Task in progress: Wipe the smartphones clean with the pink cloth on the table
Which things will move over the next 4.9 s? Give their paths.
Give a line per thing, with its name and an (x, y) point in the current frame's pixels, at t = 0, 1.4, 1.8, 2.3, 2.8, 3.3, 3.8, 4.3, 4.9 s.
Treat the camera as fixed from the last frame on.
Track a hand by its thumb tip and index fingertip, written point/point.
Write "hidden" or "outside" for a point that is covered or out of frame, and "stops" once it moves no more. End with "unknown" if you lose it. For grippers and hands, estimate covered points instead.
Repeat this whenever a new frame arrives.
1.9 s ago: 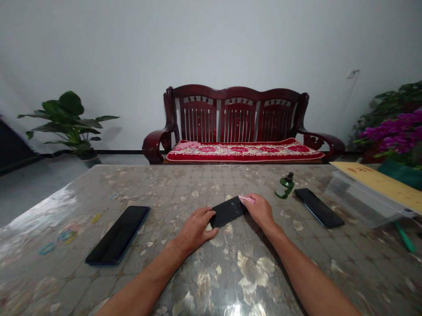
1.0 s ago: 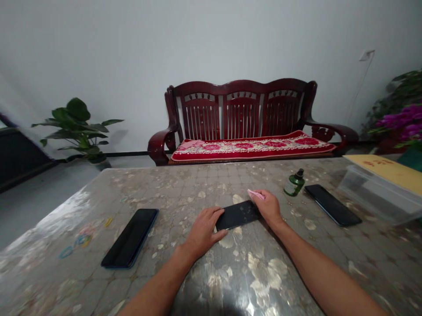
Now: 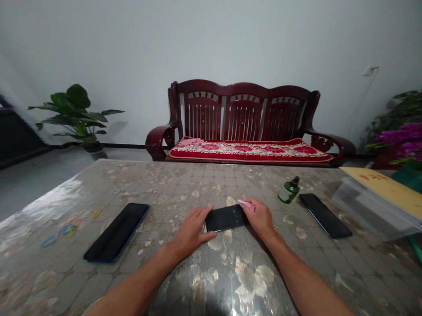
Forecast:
small pink cloth: (247, 205) (243, 210) (237, 214) (242, 208) (248, 216) (246, 222) (242, 225) stops
right hand: (243, 202)/(242, 204) (247, 210)/(243, 211) (241, 213)/(237, 214) (245, 209)/(242, 210) (250, 214)/(246, 216) (250, 221)/(245, 221) (246, 223)/(241, 224) (247, 220)/(243, 220) (244, 222)/(241, 223)

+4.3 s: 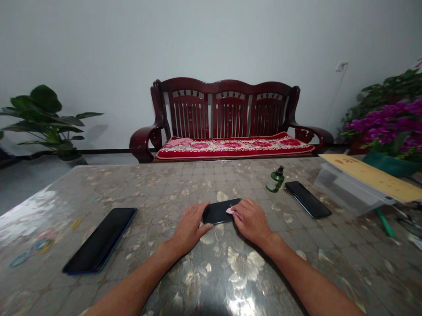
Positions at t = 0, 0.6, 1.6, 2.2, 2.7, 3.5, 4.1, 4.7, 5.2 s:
small pink cloth: (233, 212) (232, 215) (233, 204) (227, 210) (230, 209) (242, 205) stops
left hand: (210, 224)/(210, 204) (209, 224)/(210, 204) (210, 225)/(210, 204) (213, 231)/(211, 205) (213, 232)/(211, 206) (213, 231)/(211, 206) (213, 230)/(211, 208) (215, 230)/(212, 213) (214, 231)/(211, 213)
right hand: (238, 212)/(234, 212) (235, 214)/(231, 215) (235, 204)/(232, 205) (229, 208)/(227, 210) (233, 208)/(230, 210) (243, 204)/(240, 207) stops

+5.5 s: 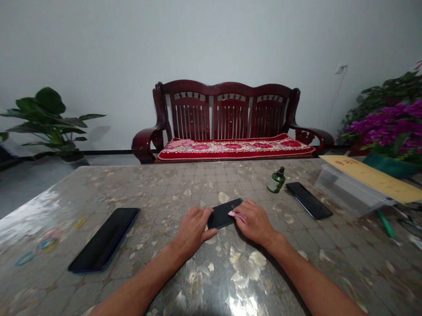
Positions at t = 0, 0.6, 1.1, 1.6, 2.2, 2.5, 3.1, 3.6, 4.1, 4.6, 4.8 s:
dark blue smartphone: (224, 214) (228, 208) (223, 207) (224, 202) (218, 203) (219, 204) (225, 207) (229, 211) (233, 216) stops
small pink cloth: (236, 215) (254, 196) (236, 201) (251, 192) (251, 194) (250, 194) (251, 194) (251, 195) (249, 195) (245, 195) (247, 191)
left hand: (216, 231)/(214, 215) (212, 216)/(211, 213) (210, 211)/(208, 212) (210, 207)/(208, 208) (201, 198)/(202, 206) (202, 203)/(204, 204) (216, 225)/(211, 209) (225, 229)/(216, 217) (233, 244)/(227, 227) (226, 239)/(231, 231) (225, 238)/(231, 232)
right hand: (238, 213)/(236, 215) (250, 193)/(248, 193) (236, 202)/(232, 199) (246, 189)/(244, 190) (246, 189)/(244, 191) (245, 190)/(243, 192) (245, 190)/(243, 192) (247, 191)/(244, 192) (243, 192)/(242, 193) (239, 194)/(239, 194) (241, 190)/(241, 193)

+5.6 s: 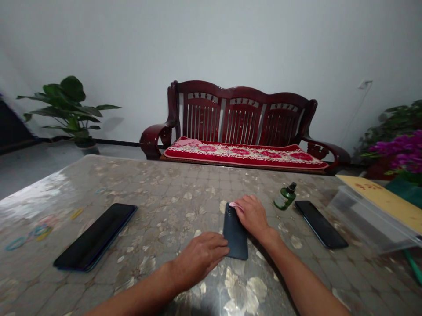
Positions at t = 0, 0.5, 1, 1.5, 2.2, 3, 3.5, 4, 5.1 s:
dark blue smartphone: (235, 231) (236, 231) (235, 231) (236, 231) (235, 230) (235, 231) (235, 231) (235, 231) (225, 214)
small pink cloth: (235, 205) (236, 206) (239, 212) (240, 216) (238, 214) (233, 225) (256, 204) (256, 203) (243, 208)
right hand: (236, 206)/(235, 208) (237, 206)/(235, 209) (241, 210)/(237, 212) (239, 213)/(237, 217) (239, 213)/(235, 216) (234, 224)/(229, 226) (254, 200)/(252, 199) (255, 199)/(252, 199) (243, 208)/(241, 211)

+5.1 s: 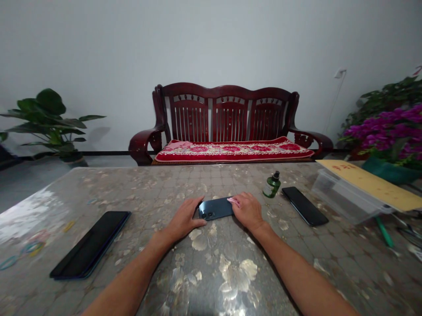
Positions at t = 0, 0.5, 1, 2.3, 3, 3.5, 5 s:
small pink cloth: (233, 201) (233, 198) (231, 198) (217, 207) (225, 210) (225, 220) (234, 203)
right hand: (234, 200)/(232, 203) (235, 197)/(233, 200) (231, 196)/(230, 199) (218, 207)/(215, 207) (228, 209)/(222, 212) (228, 219)/(221, 221) (238, 206)/(231, 206)

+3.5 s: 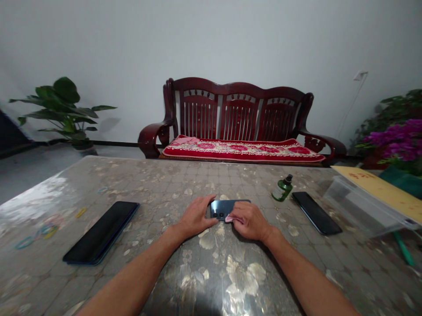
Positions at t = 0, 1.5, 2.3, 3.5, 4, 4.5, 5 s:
small pink cloth: (233, 219) (243, 204) (230, 202) (242, 198) (249, 190) (245, 192) (239, 195)
left hand: (216, 221)/(217, 198) (215, 219)/(217, 198) (214, 221)/(215, 194) (214, 221)/(216, 196) (212, 219)/(217, 193) (212, 206)/(209, 189) (212, 207)/(211, 192)
right hand: (237, 219)/(229, 221) (247, 206)/(239, 206) (233, 202)/(227, 203) (245, 198)/(240, 199) (247, 190)/(243, 188) (244, 192)/(238, 189) (243, 196)/(236, 196)

